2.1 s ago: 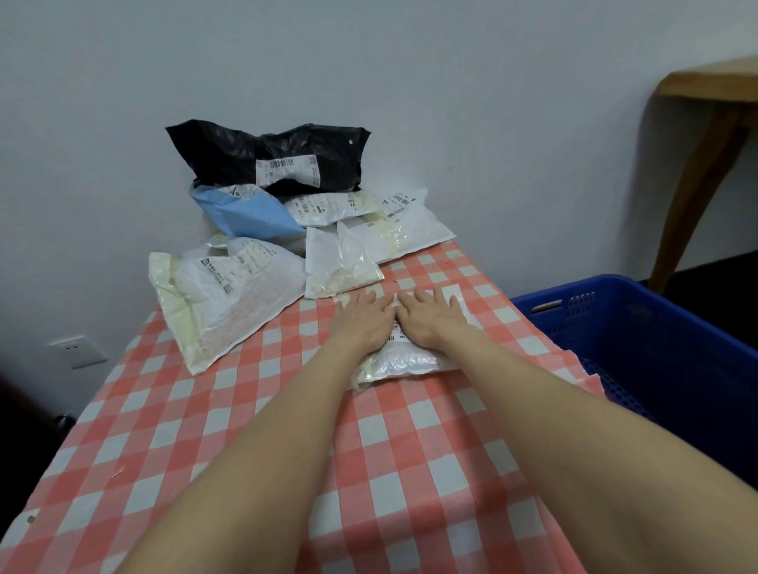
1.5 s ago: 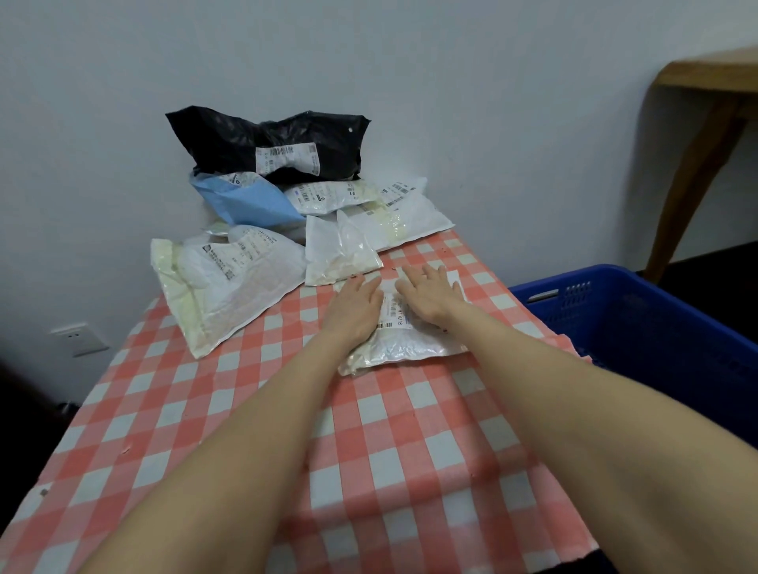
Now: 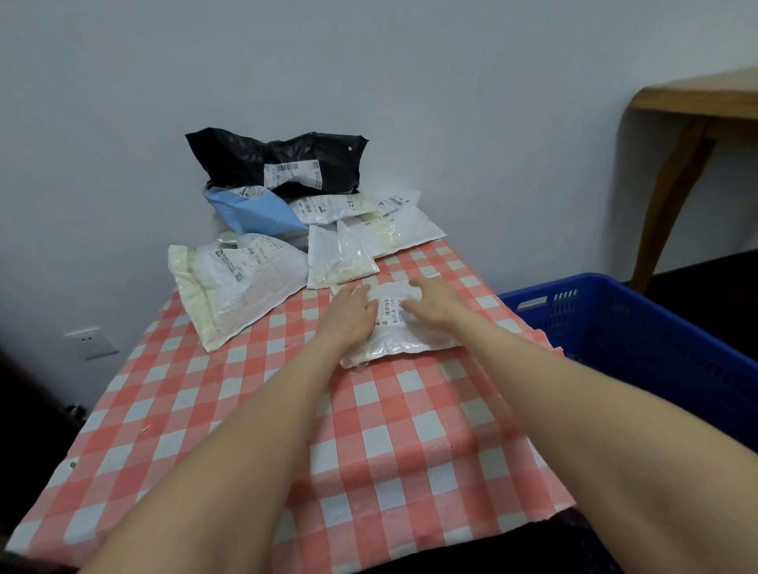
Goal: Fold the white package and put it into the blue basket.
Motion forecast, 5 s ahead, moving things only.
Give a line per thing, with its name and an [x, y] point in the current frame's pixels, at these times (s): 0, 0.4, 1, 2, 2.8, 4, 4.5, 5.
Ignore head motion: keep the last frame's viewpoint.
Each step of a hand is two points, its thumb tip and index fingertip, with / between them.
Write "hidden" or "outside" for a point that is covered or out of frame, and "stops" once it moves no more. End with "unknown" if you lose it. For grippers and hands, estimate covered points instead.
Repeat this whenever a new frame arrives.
white mailer with 2009 label: [397, 323] [395, 319] [399, 291] [508, 241] [565, 287] hidden hidden [649, 495]
left hand: [371, 298]/[365, 282] [353, 295]/[333, 291] [348, 252]/[324, 262] [451, 218]/[435, 229] [515, 261]/[518, 250] unknown
right hand: [405, 303]/[412, 281] [447, 312]/[453, 304] [452, 285]/[442, 273] [537, 268]/[545, 289] [566, 327]/[569, 328] unknown

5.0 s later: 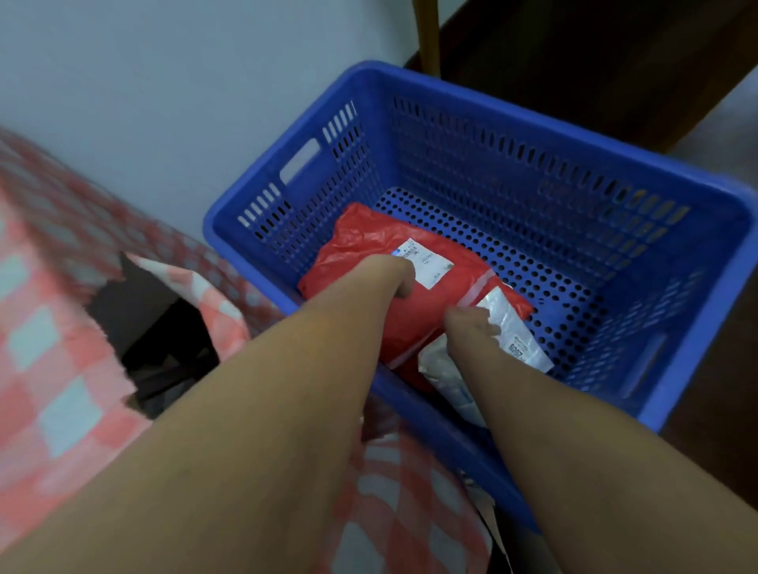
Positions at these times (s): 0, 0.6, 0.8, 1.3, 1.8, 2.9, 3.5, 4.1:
left hand: [399, 288]/[393, 279] [72, 181]/[90, 146] outside outside outside outside outside outside
right hand: [449, 314]/[476, 314] [196, 179]/[218, 137] outside outside outside outside outside outside

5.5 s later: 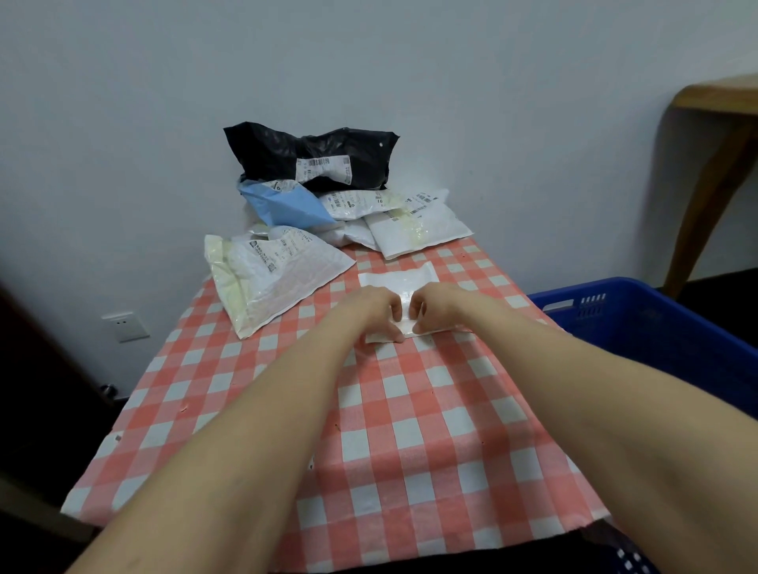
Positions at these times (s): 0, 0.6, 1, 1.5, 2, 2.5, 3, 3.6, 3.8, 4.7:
left hand: [402, 337]/[398, 318] [397, 322]/[390, 315] [397, 314]/[391, 291] [384, 301]/[391, 300] [396, 290]/[392, 271] [395, 290]/[392, 276] [389, 263]/[380, 252] [388, 268]/[375, 278] [368, 263]/[362, 281] [405, 281]/[404, 286]
right hand: [414, 329]/[413, 318] [417, 310]/[418, 310] [410, 313]/[408, 286] [423, 296]/[416, 294] [404, 290]/[403, 269] [403, 294]/[408, 286] [428, 281]/[450, 282] [429, 265]/[427, 269] [425, 255]/[417, 246] [417, 285]/[420, 289]

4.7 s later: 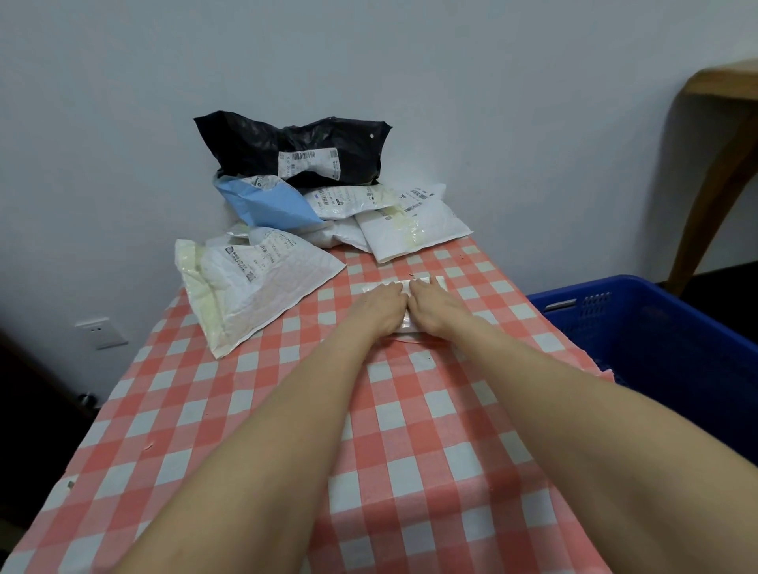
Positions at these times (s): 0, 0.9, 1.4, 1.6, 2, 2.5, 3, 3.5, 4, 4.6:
small plain glossy white package: [406, 308] [403, 310] [404, 303] [400, 302] [395, 315] [391, 318] stops
left hand: [399, 290]/[399, 293] [394, 289]/[393, 283] [372, 282]/[362, 272] [356, 288]/[357, 299] [361, 286]/[371, 272] [374, 297]/[377, 303] [371, 299]/[373, 297] [350, 284]/[348, 276] [375, 301]/[375, 308] [377, 311]/[375, 299]
right hand: [412, 294]/[415, 296] [409, 297]/[408, 284] [439, 302]/[446, 285] [445, 296]/[439, 271] [406, 280]/[404, 262] [401, 295]/[399, 307] [394, 301]/[398, 289] [405, 275]/[407, 265] [401, 302]/[405, 297] [395, 304]/[403, 289]

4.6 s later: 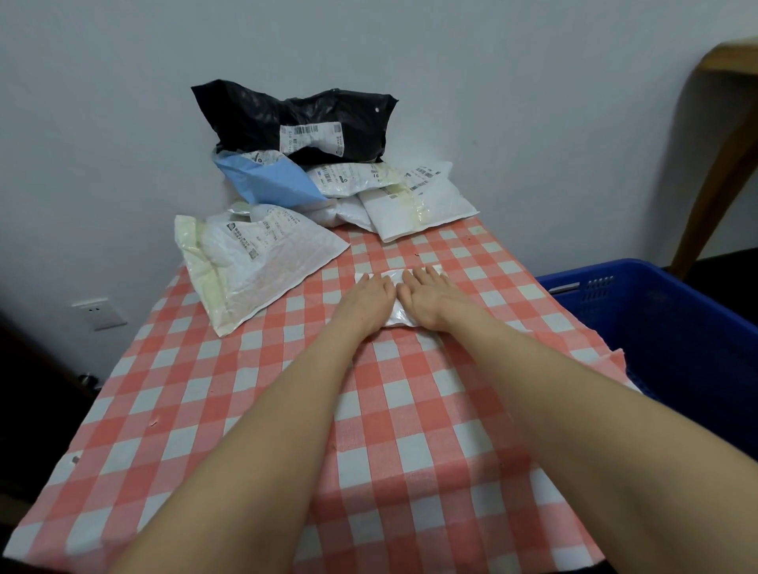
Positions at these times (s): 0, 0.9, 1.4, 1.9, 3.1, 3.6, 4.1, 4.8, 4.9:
small plain glossy white package: [398, 301] [399, 298] [407, 292] [456, 256] [612, 284] [571, 353] [557, 357] hidden hidden
left hand: [383, 290]/[380, 278] [384, 273]/[382, 275] [382, 272]/[357, 269] [442, 233]/[397, 243] [584, 281]/[582, 281] [564, 294]/[564, 289] [552, 299]/[553, 295] [503, 207]/[504, 201] [478, 202]/[479, 194]
right hand: [402, 282]/[408, 268] [405, 277]/[406, 260] [435, 301]/[454, 287] [484, 267]/[484, 262] [609, 311]/[608, 310] [582, 374]/[581, 374] [562, 361]/[562, 370] [541, 237]/[548, 229] [527, 220]/[531, 208]

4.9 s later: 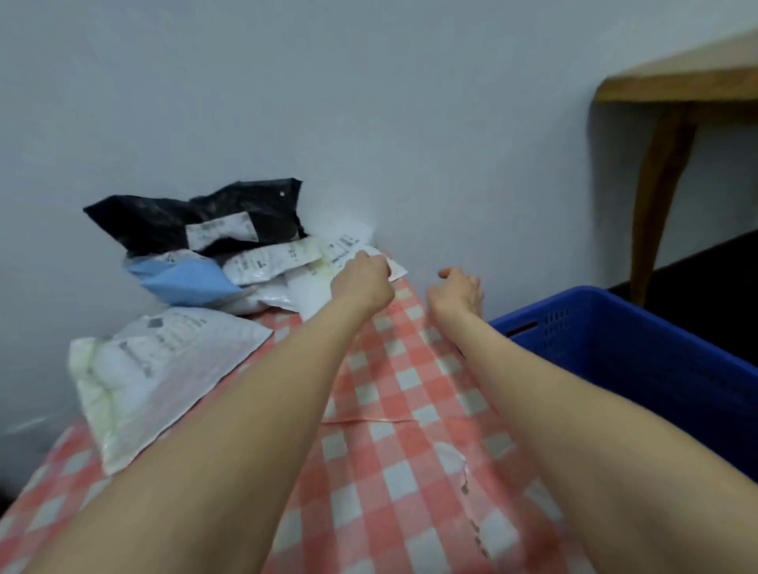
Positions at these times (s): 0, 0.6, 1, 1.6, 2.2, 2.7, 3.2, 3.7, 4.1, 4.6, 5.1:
large white mailer with yellow tape: [161, 370] [161, 370] [175, 372] [287, 353] [300, 344] [282, 371] [283, 362] [279, 362] [289, 356] [291, 370] [295, 368]
left hand: [381, 278]/[385, 267] [209, 316]/[206, 301] [175, 327]/[161, 327] [266, 314]/[268, 320] [216, 357]/[207, 341] [233, 388]/[224, 391] [257, 440]/[256, 401] [246, 438]/[260, 413] [247, 415]/[264, 409] [246, 407]/[239, 414] [266, 411]/[273, 380]
right hand: [439, 285]/[445, 270] [246, 311]/[261, 312] [240, 324]/[252, 328] [308, 291]/[349, 282] [343, 313]/[369, 307] [323, 360]/[326, 353] [307, 404]/[311, 377] [313, 401]/[317, 373] [339, 390]/[329, 392] [330, 402]/[338, 400] [324, 395]/[319, 358]

